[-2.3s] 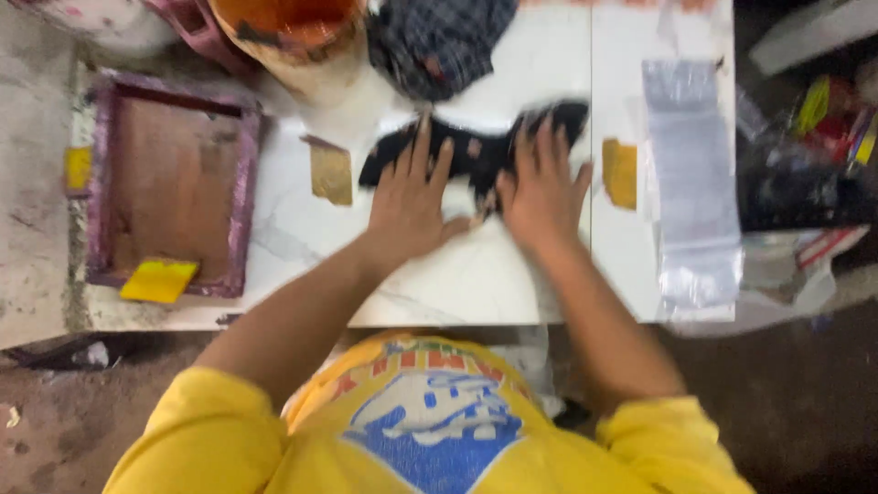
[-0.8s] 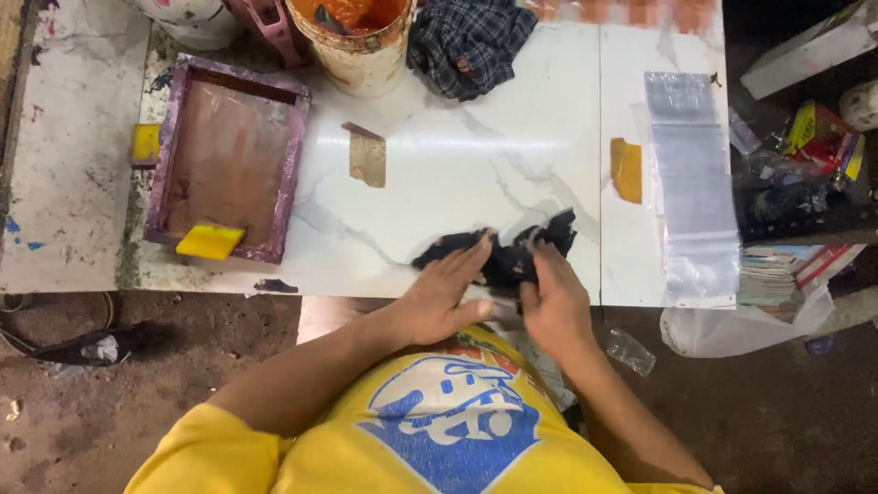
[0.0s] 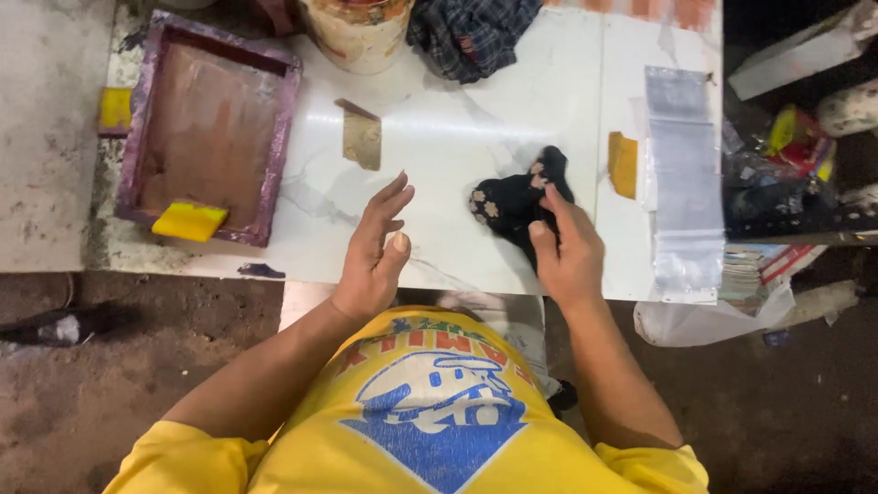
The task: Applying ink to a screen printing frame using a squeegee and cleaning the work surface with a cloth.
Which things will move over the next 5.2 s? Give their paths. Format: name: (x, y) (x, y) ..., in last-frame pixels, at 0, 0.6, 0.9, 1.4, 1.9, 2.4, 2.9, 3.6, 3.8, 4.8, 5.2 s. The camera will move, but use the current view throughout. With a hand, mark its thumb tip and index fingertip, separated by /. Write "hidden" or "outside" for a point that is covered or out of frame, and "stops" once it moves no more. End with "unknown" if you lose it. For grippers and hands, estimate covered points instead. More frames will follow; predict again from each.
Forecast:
black floral cloth: (524, 206) (511, 241) (547, 169) (543, 180) (529, 233) (495, 208) (525, 210) (493, 217) (543, 237) (656, 268) (698, 277)
dark plaid cloth: (471, 34) (471, 34) (471, 34) (471, 34) (471, 34) (471, 34) (471, 34) (488, 17) (479, 24) (497, 208) (497, 219)
left hand: (403, 236)/(414, 190) (406, 239)/(398, 190) (414, 257)/(394, 200) (407, 257)/(380, 190) (415, 263)/(391, 194) (505, 259)/(499, 197) (526, 251)/(531, 189) (480, 88)/(480, 16) (480, 95)/(466, 41) (523, 270)/(520, 205) (534, 285)/(524, 214)
right hand: (540, 221)/(551, 188) (491, 282)/(492, 240) (536, 181)/(547, 140) (536, 221)/(539, 185) (485, 297)/(508, 244) (537, 240)/(537, 200) (628, 217)/(630, 188) (479, 251)/(487, 212) (527, 271)/(539, 237) (669, 273)/(680, 255) (711, 275)/(737, 264)

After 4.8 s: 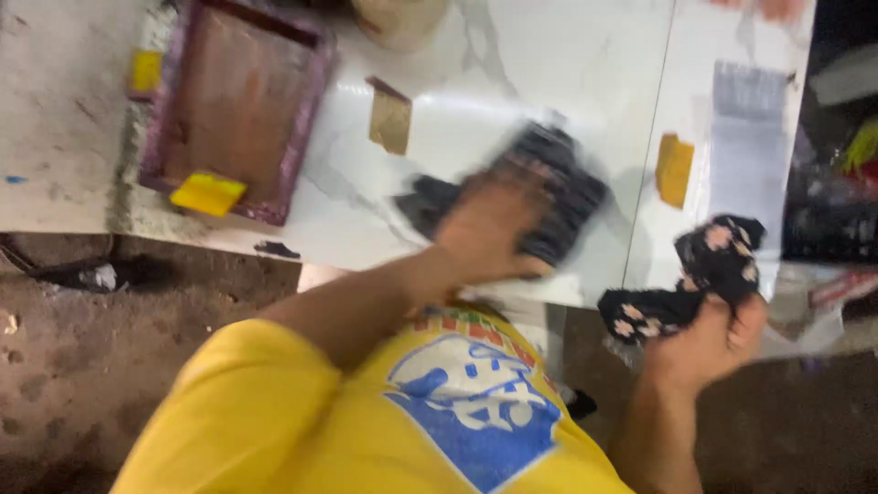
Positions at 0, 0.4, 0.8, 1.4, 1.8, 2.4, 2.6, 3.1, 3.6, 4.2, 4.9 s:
black floral cloth: (693, 281) (741, 299) (744, 314) (738, 333) (717, 312) (670, 308) (658, 298) (633, 257) (606, 196) (633, 228) (596, 129)
dark plaid cloth: (521, 199) (518, 211) (463, 215) (574, 115) (519, 236) (556, 185) (457, 120) (434, 193) (488, 119) (563, 14) outside
left hand: (542, 268)/(547, 197) (553, 285)/(551, 207) (507, 284)/(491, 201) (625, 177)/(606, 99) (543, 306)/(553, 233) (582, 249)/(592, 176) (509, 161)/(486, 92) (481, 239)/(462, 172) (530, 166)/(520, 103) (523, 99)/(517, 81) (514, 26)/outside
right hand: (708, 289)/(723, 271) (758, 298)/(792, 290) (768, 325)/(804, 298) (761, 357)/(770, 351) (741, 324)/(746, 321) (696, 318)/(711, 304) (685, 302)/(695, 290) (656, 269)/(663, 249) (636, 206)/(642, 191) (662, 237)/(675, 216) (625, 126)/(630, 109)

